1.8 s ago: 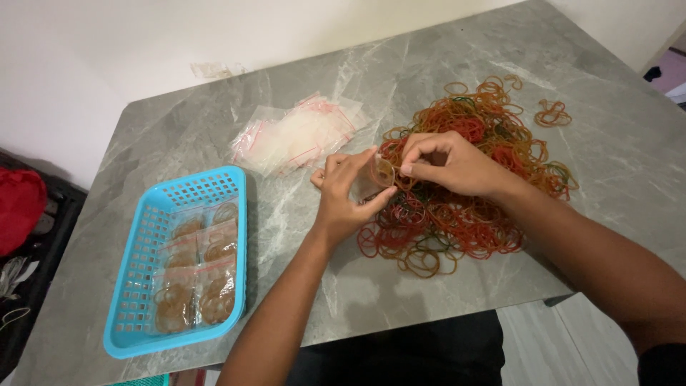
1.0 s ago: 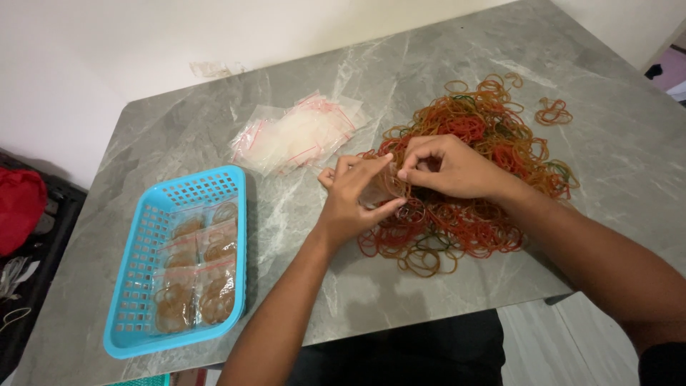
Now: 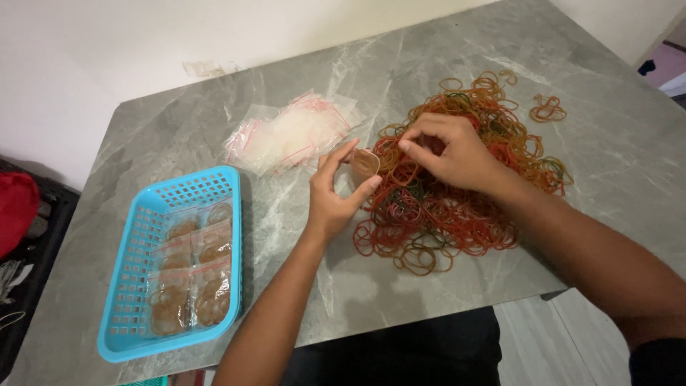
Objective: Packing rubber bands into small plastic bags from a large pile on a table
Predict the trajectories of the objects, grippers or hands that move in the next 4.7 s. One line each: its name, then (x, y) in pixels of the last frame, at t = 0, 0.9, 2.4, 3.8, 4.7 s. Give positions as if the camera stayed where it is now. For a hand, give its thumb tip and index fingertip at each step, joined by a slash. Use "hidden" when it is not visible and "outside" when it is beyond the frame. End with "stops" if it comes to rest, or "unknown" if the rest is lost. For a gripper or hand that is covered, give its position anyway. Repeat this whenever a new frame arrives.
small clear zip bag with rubber bands: (363, 167) (366, 170) (371, 182) (362, 198) (345, 167)
left hand: (381, 182)/(356, 141) (386, 190)/(360, 144) (386, 196)/(382, 158) (349, 168)/(380, 168) (357, 171)/(350, 135)
right hand: (402, 140)/(404, 146) (412, 152)/(409, 154) (388, 182)/(368, 197) (389, 182)/(361, 175) (407, 162)/(412, 156)

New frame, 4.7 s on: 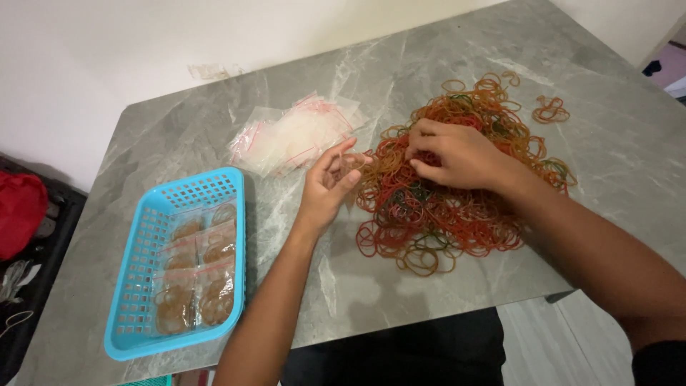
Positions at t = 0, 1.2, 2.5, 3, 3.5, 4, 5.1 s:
small clear zip bag with rubber bands: (349, 168) (368, 174) (361, 165) (359, 166) (361, 167) (364, 171) (375, 178)
tan rubber band: hidden hidden hidden hidden hidden (395, 159) (383, 171)
left hand: (361, 172)/(354, 136) (392, 196)/(370, 151) (382, 183)/(354, 143) (382, 182)/(352, 140) (382, 184)/(354, 143) (387, 189)/(360, 146) (398, 196)/(374, 150)
right hand: (410, 164)/(415, 157) (411, 151)/(410, 145) (406, 148)/(402, 143) (401, 173)/(405, 170) (403, 168)/(408, 165) (405, 152)/(406, 149) (391, 164)/(392, 159)

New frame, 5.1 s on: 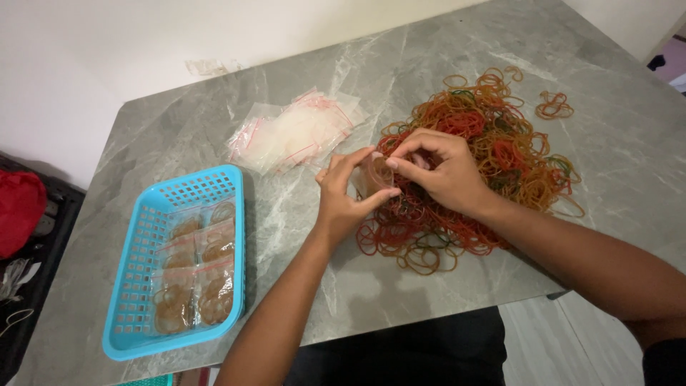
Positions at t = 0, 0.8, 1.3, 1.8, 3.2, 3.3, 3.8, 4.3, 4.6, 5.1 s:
small clear zip bag with rubber bands: (374, 176) (371, 180) (375, 191) (374, 186) (374, 180) (375, 181) (382, 184) (378, 181) stops
left hand: (398, 194)/(373, 147) (392, 193)/(379, 152) (400, 201)/(394, 165) (395, 196)/(382, 151) (387, 187)/(385, 154) (383, 184)/(385, 154) (382, 187)/(397, 158) (400, 196)/(394, 158) (390, 176)/(396, 168) (382, 172)/(387, 159)
right hand: (390, 162)/(392, 157) (386, 181)/(363, 183) (386, 194)/(362, 202) (393, 182)/(376, 175) (393, 172)/(376, 153) (398, 171)/(381, 154) (394, 167)/(391, 164) (402, 154)/(398, 150) (404, 145)/(394, 140) (393, 159)/(387, 162)

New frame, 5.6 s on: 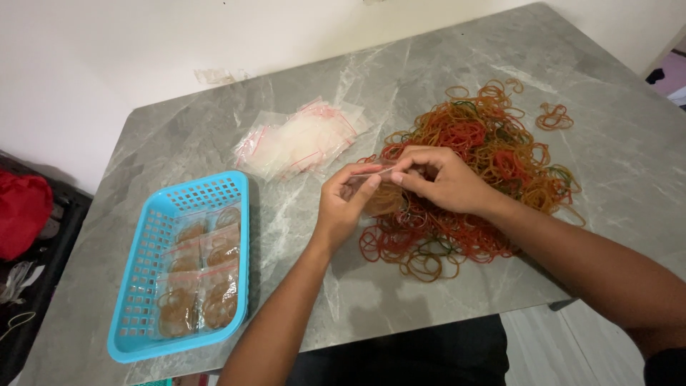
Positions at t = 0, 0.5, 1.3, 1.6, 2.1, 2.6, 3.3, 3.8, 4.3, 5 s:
left hand: (378, 177)/(380, 164) (384, 177)/(388, 170) (386, 181)/(389, 180) (388, 182)/(391, 182) (385, 179)/(388, 175) (386, 180)/(388, 178) (385, 182)/(390, 179) (389, 181)/(390, 170) (383, 174)/(383, 169) (374, 174)/(377, 167)
right hand: (394, 175)/(387, 179) (394, 170)/(388, 170) (391, 177)/(388, 172) (390, 178)/(385, 176) (393, 174)/(390, 175) (391, 178)/(387, 176) (391, 178)/(389, 179) (392, 173)/(391, 175) (393, 171)/(390, 159) (383, 190)/(380, 186)

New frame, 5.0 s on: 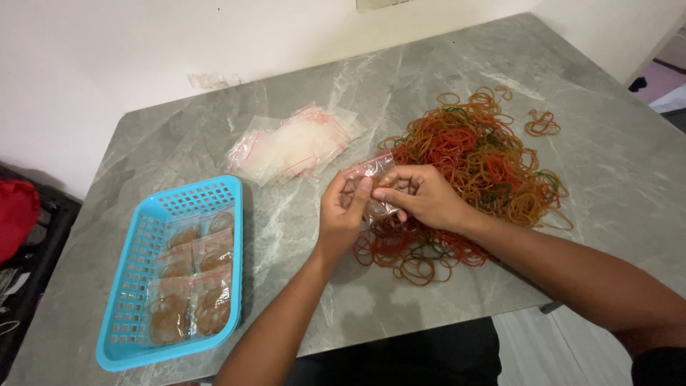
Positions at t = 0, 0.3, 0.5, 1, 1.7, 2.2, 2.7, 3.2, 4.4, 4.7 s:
small clear zip bag with rubber bands: (374, 189) (374, 192) (382, 197) (385, 201) (387, 205) (388, 205) (383, 202) (382, 203) (388, 205) (388, 205)
left hand: (366, 178)/(370, 172) (363, 175)/(369, 174) (372, 176)/(375, 175) (371, 177)/(376, 178) (375, 182)/(384, 192) (377, 182)/(382, 193) (368, 183)/(374, 188) (374, 183)/(376, 185) (379, 180)/(394, 184) (378, 182)/(391, 184)
right hand: (376, 194)/(373, 190) (376, 199)/(372, 194) (382, 184)/(378, 176) (383, 176)/(378, 171) (382, 187)/(377, 180) (383, 188)/(378, 187) (383, 186)/(378, 181) (382, 187)/(377, 181) (388, 175)/(384, 178) (387, 175)/(382, 187)

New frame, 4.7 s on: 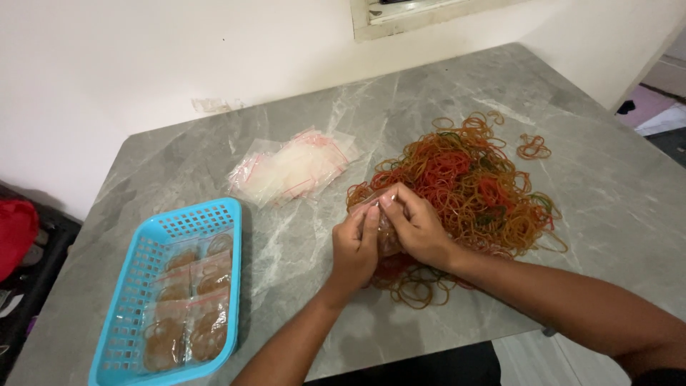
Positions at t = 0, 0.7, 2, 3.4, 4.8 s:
small clear zip bag with rubber bands: (385, 226) (387, 227) (390, 232) (384, 223) (373, 218)
left hand: (374, 204)/(387, 206) (373, 205)/(385, 213) (378, 206)/(390, 218) (357, 204)/(372, 215) (379, 207)/(375, 198)
right hand: (384, 197)/(379, 209) (381, 203)/(378, 212) (393, 194)/(385, 201) (386, 190)/(384, 204) (381, 210)/(373, 195)

